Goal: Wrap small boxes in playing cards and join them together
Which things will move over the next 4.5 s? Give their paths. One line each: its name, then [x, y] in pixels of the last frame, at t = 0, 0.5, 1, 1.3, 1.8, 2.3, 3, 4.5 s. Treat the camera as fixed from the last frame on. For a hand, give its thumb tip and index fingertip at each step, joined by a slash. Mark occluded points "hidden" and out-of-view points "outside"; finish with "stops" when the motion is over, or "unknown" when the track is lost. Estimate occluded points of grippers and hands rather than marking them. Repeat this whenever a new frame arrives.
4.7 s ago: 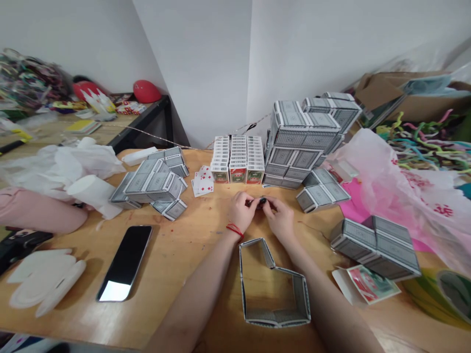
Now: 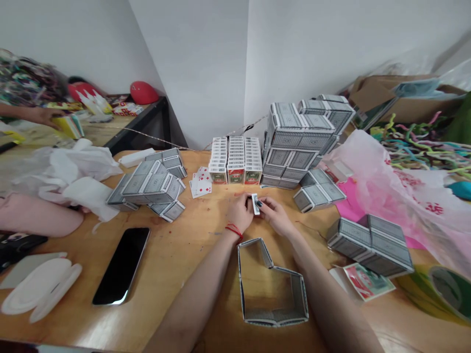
folded grey-backed playing card piece: [255, 204] [260, 204] [261, 203] [264, 202] [270, 195] [266, 200] [264, 197] [262, 197]
left hand: [251, 201]/[254, 198] [254, 201]/[259, 195] [247, 197]/[247, 192] [238, 193]/[237, 191] [252, 198]/[250, 196] [266, 216]/[263, 211] [262, 210]/[260, 190] [259, 211]/[260, 191]
right hand: [259, 205]/[257, 204] [265, 203]/[263, 200] [267, 201]/[262, 199] [270, 199]/[263, 197] [279, 194]/[273, 191] [273, 197]/[269, 195] stops

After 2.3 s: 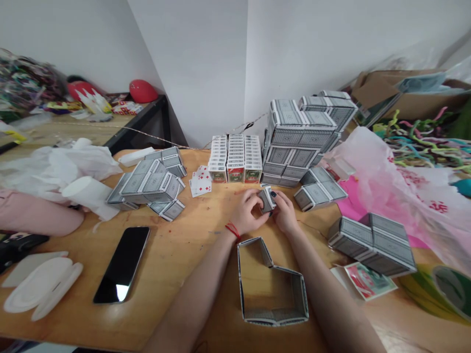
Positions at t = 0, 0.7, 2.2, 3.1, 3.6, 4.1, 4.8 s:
left hand: [266, 215]/[263, 210] [262, 209]/[259, 189] [259, 210]/[260, 189] [261, 210]/[261, 190] [262, 210]/[261, 189] [259, 209]/[260, 190] [264, 210]/[264, 192]
right hand: [273, 196]/[269, 194] [272, 195]/[269, 192] [270, 196]/[272, 191] [270, 196]/[272, 192] [270, 196]/[271, 192] [266, 199]/[263, 191] [264, 201]/[265, 193]

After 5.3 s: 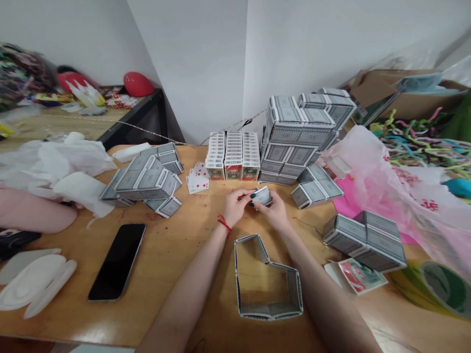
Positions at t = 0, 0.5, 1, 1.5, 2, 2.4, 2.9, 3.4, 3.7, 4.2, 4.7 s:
folded grey-backed playing card piece: [261, 196] [260, 196] [260, 198] [261, 197] [258, 196] [255, 195] [255, 195] [254, 192] [252, 191] [250, 193] [253, 202]
left hand: [253, 195]/[255, 193] [248, 191]/[252, 193] [253, 202]/[252, 202] [259, 209]/[255, 195] [259, 209]/[256, 192] [251, 205]/[252, 187] [250, 205]/[252, 189] [249, 202]/[250, 187] [248, 201]/[248, 186] [252, 196]/[250, 188] [256, 198]/[251, 204]
right hand: [253, 204]/[260, 197] [253, 203]/[257, 193] [253, 206]/[259, 189] [265, 199]/[267, 184] [263, 202]/[266, 184] [261, 196]/[257, 192] [261, 197]/[259, 201] [260, 199]/[255, 193] [257, 201]/[254, 194] [258, 200]/[257, 198] [256, 204]/[257, 205]

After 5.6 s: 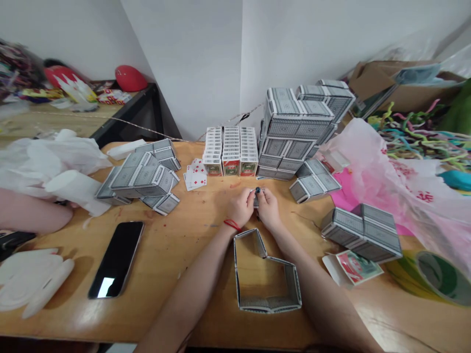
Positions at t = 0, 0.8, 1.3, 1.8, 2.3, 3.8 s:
folded grey-backed playing card piece: [256, 198] [253, 196] [251, 188] [258, 188] [255, 197] [255, 197]
red diamonds playing card: [198, 175] [198, 175] [198, 175] [198, 175] [198, 175] [192, 184]
left hand: [253, 193]/[253, 197] [245, 189]/[246, 192] [243, 185]/[245, 195] [253, 192]/[251, 206] [229, 180]/[230, 197] [208, 198]/[209, 200]
right hand: [259, 189]/[256, 197] [255, 191]/[253, 198] [253, 191]/[254, 196] [261, 188]/[260, 196] [269, 190]/[266, 180] [264, 191]/[259, 192]

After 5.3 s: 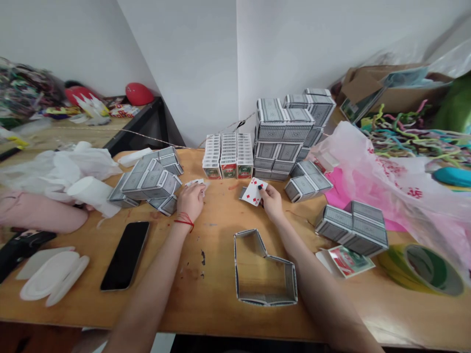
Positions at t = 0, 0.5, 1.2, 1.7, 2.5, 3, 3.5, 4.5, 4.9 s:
red diamonds playing card: [197, 185] [251, 192] [243, 191] stops
left hand: [200, 193]/[207, 188] [241, 192]/[252, 194] [244, 195]/[246, 182] [246, 193]/[244, 187] [243, 188]/[243, 190] [242, 188]/[242, 194] [241, 189]/[243, 192] stops

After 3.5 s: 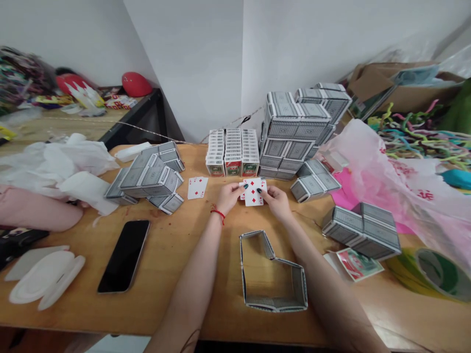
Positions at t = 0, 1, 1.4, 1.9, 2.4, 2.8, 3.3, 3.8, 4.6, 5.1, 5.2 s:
red diamonds playing card: [244, 189] [244, 189] [247, 189] [268, 189] [268, 190] [268, 189] [268, 189] [268, 189] [263, 191] [268, 188] [270, 188]
left hand: [246, 188]/[247, 192] [249, 189]/[248, 193] [246, 188]/[250, 190] [249, 191]/[253, 190] [254, 191]/[256, 190] [256, 190]/[255, 190] [256, 189]/[251, 192] [251, 184]/[251, 193] [246, 181]/[244, 192] [248, 181]/[248, 192] [252, 183]/[250, 192]

